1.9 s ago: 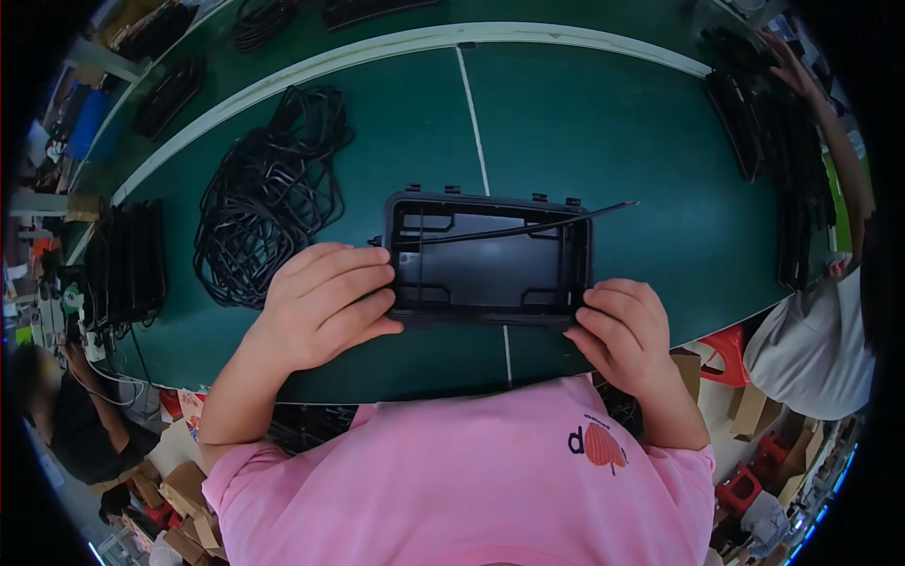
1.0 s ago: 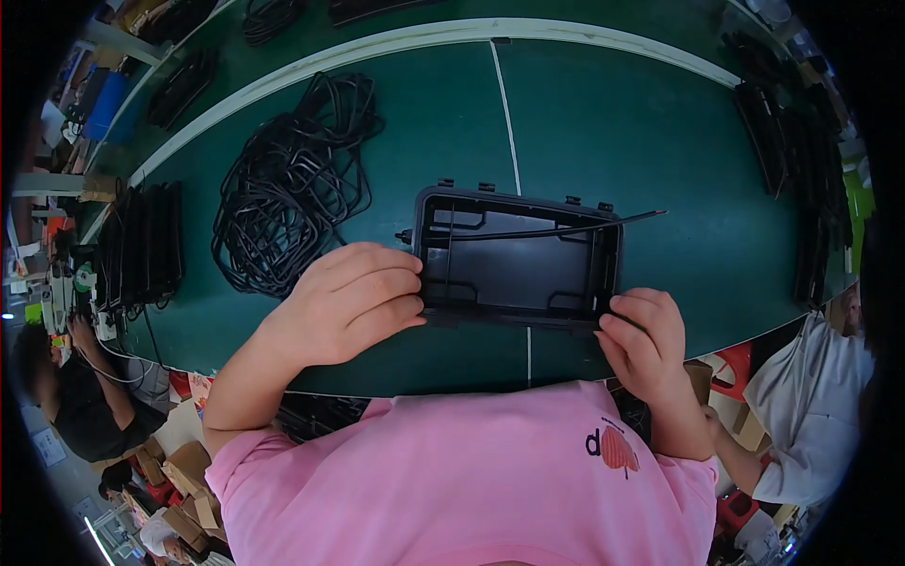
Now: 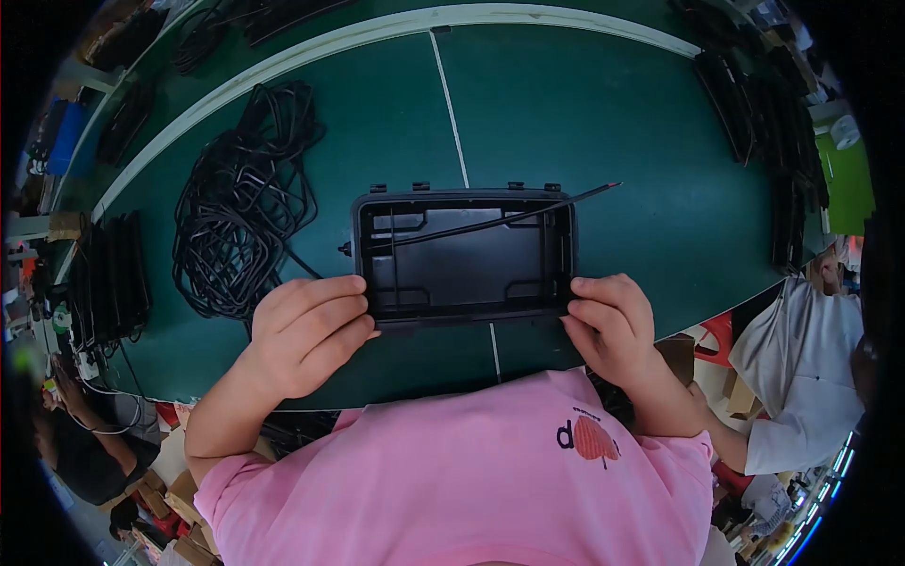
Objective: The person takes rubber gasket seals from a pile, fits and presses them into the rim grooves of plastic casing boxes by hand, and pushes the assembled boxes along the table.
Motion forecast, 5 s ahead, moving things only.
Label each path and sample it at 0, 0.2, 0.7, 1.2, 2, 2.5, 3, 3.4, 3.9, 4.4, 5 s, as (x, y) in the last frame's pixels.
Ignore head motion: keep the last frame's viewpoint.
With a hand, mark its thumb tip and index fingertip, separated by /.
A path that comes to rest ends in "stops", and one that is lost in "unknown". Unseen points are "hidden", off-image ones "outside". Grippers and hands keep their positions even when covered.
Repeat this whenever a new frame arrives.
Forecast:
left hand: (369, 328)/(368, 316) (364, 325)/(366, 321) (365, 323)/(368, 324) (369, 325)/(371, 329) (368, 329)/(379, 322) (389, 348)/(402, 324) (530, 313)/(543, 297) (535, 316)/(546, 301) (527, 316)/(548, 301) (534, 331)/(555, 307) (451, 351)/(461, 308)
right hand: (565, 315)/(574, 304) (569, 316)/(574, 307) (565, 308)/(575, 300) (564, 308)/(579, 300) (564, 315)/(571, 304) (567, 315)/(572, 277) (565, 305)/(574, 263) (566, 306)/(571, 266) (569, 306)/(577, 294) (575, 308)/(574, 299) (575, 312)/(560, 302)

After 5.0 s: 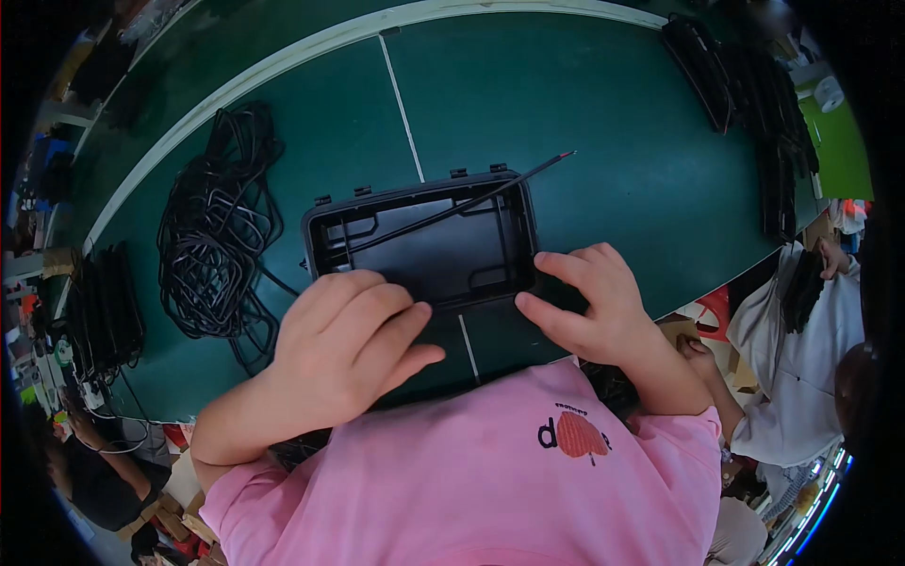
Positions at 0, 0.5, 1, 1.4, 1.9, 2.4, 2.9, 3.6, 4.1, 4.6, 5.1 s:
black plastic casing box with straight cable: (423, 250) (438, 245) (450, 240) (444, 243) (426, 252) (440, 253) (437, 251) (436, 250) (432, 249) (431, 248) (421, 251)
black rubber gasket seal: (423, 250) (410, 254) (418, 249) (410, 254) (404, 251) (414, 250) (409, 251) (416, 251) (416, 251) (408, 255) (404, 247)
left hand: (416, 354)/(416, 311) (345, 343)/(332, 315) (351, 347)/(354, 318) (396, 295)/(368, 188) (362, 256)/(347, 179) (355, 206)/(345, 189) (342, 183)/(346, 167) (369, 201)/(366, 199) (339, 199)/(349, 184) (378, 235)/(381, 190) (428, 239)/(445, 182)
right hand: (547, 304)/(527, 295) (528, 327)/(489, 302) (489, 334)/(447, 308) (415, 315)/(423, 180) (424, 278)/(429, 175) (408, 275)/(397, 193) (423, 262)/(427, 146) (427, 268)/(426, 173) (489, 213)/(483, 129) (477, 246)/(478, 174) (473, 227)/(460, 178)

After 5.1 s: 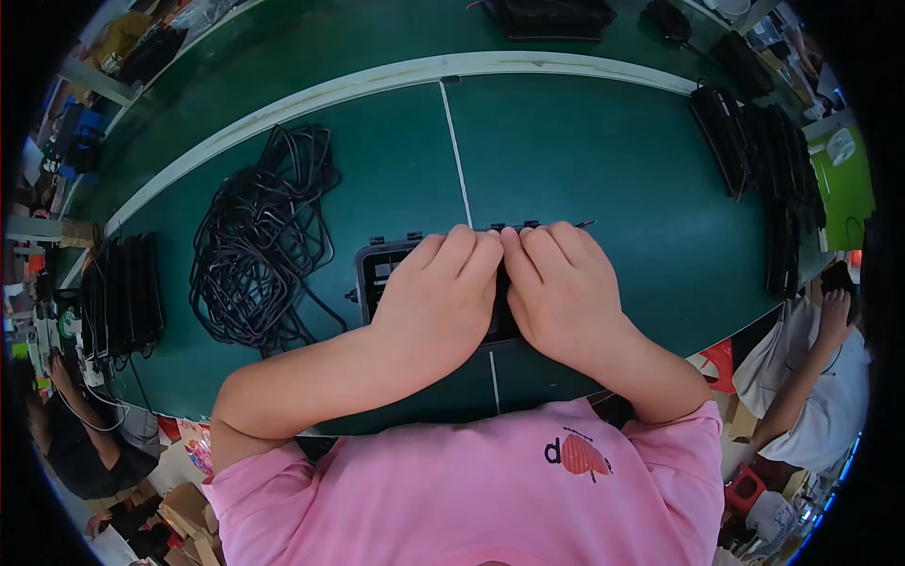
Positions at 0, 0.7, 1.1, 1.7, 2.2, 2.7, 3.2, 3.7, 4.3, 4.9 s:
black plastic casing box with straight cable: (455, 290) (451, 307) (456, 307) (450, 314) (395, 95) (300, 4) (243, 65) stops
black rubber gasket seal: (455, 290) (458, 295) (458, 303) (448, 311) (375, 100) (308, 9) hidden hidden hidden hidden
black plastic casing box with curved cable: (721, 140) (721, 140) (721, 140) (721, 140) (728, 130) (705, 137) (481, 327) (451, 346) (464, 364) (464, 364)
black rubber gasket seal: hidden hidden hidden hidden hidden hidden hidden hidden (130, 115) (375, 187)
left hand: (476, 285)/(499, 237) (399, 231)/(399, 222) (422, 244)/(418, 242) (465, 382)/(445, 358) (360, 162)/(351, 136) (284, 25)/(278, 14) (283, 143)/(267, 156) (333, 150)/(315, 146) (81, 85)/(103, 73) (168, 189)/(203, 181)
right hand: (517, 279)/(512, 235) (534, 210)/(544, 220) (506, 238)/(529, 243) (458, 252)/(504, 245) (703, 119)/(716, 108) (708, 151)/(714, 150) (528, 383)/(508, 363) (496, 397)/(478, 375) (482, 282)/(462, 241) (484, 151)/(485, 169)

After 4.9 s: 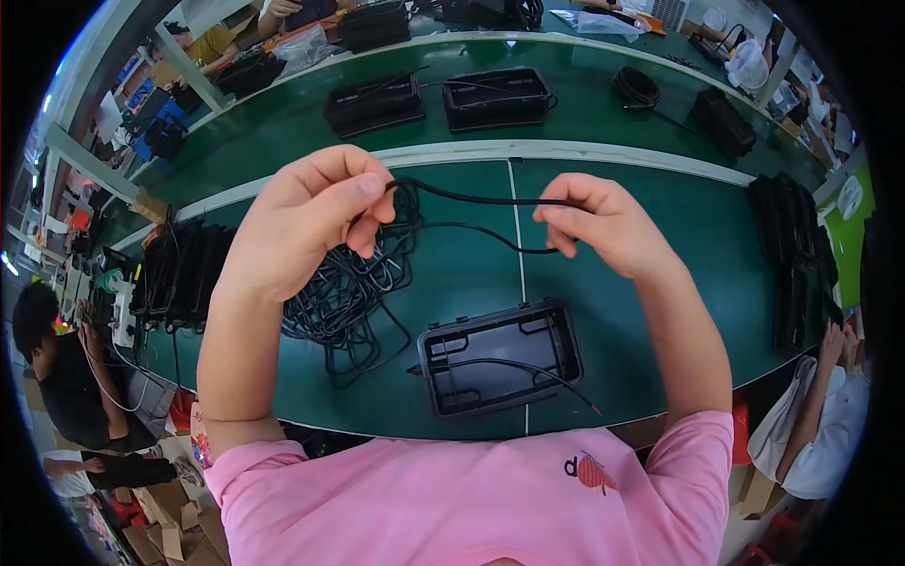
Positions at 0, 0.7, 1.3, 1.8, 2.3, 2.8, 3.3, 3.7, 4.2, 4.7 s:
black plastic casing box with curved cable: (501, 359) (501, 359) (501, 359) (501, 359) (501, 359) (501, 359) (501, 359) (528, 349) (538, 349) (540, 350)
black rubber gasket seal: (478, 215) (577, 415) (564, 424) (531, 379) (493, 350) (528, 358) (528, 364) stops
left hand: (367, 174)/(382, 181) (505, 432)/(509, 431) (494, 437)/(495, 436) (432, 395)/(438, 392) (406, 339)/(410, 340) (461, 322)/(459, 322) stops
right hand: (539, 208)/(539, 221) (639, 389)/(638, 384) (624, 398)/(624, 395) (602, 350)/(599, 349) (567, 322)/(564, 321) (595, 323)/(592, 318) (599, 326)/(602, 315) (598, 323)/(605, 319) (601, 323)/(602, 322) (602, 318)/(597, 320)

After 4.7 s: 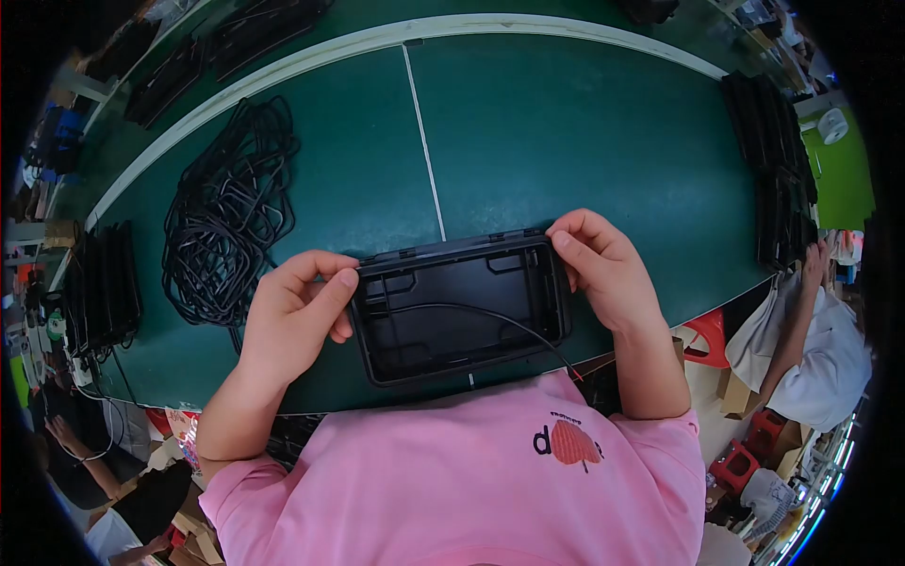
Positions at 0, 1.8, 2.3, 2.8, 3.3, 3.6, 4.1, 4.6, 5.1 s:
black plastic casing box with curved cable: (461, 307) (457, 307) (455, 308) (458, 308) (457, 308) (456, 308) (451, 275) stops
black rubber gasket seal: (461, 310) (459, 308) (458, 309) (460, 310) (458, 310) (457, 311) (453, 281) stops
left hand: (350, 273)/(355, 270) (356, 275)/(360, 268) (352, 280)/(356, 268) (354, 283)/(355, 270) (356, 280)/(357, 271) (358, 276)/(359, 275) (399, 354)/(365, 298) (398, 364)/(364, 329) (380, 360)/(351, 337)
right hand: (553, 234)/(547, 236) (542, 229)/(541, 239) (542, 230)/(542, 240) (543, 232)/(543, 242) (543, 232)/(543, 242) (545, 230)/(543, 241) (565, 314)/(578, 310) (593, 334)/(583, 319) (580, 310)/(554, 293)

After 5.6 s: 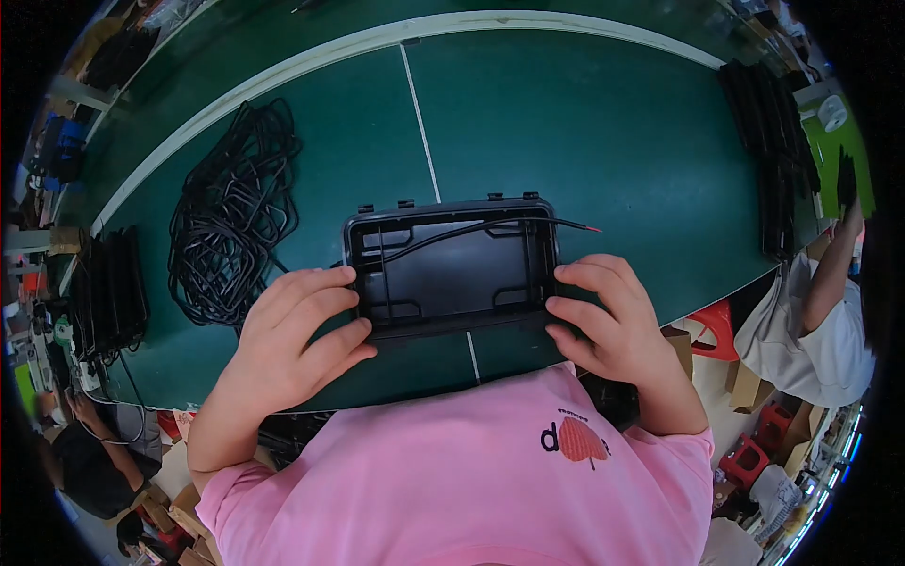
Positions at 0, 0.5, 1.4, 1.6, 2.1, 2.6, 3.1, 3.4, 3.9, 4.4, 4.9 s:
black plastic casing box with curved cable: (452, 267) (453, 274) (452, 270) (451, 269) (446, 249) (443, 247) (446, 248) stops
black rubber gasket seal: (452, 267) (453, 274) (452, 271) (451, 270) (446, 251) (443, 247) (446, 248) stops
left hand: (364, 357)/(361, 325) (361, 347)/(350, 296) (362, 346)/(366, 338) (362, 346)/(367, 339) (357, 328)/(371, 321) (400, 338)/(395, 293) (445, 325)/(450, 292) (446, 326)/(452, 293) (436, 200)/(433, 178) (441, 196)/(436, 188) (431, 200)/(429, 193)
right hand: (559, 326)/(560, 299) (549, 332)/(558, 295) (549, 316)/(557, 307) (550, 314)/(558, 303) (552, 291)/(554, 283) (570, 227)/(570, 204) (466, 177)/(506, 181) (464, 189)/(499, 181) (488, 154)/(514, 177) (485, 196)/(519, 180) (484, 149)/(505, 183)

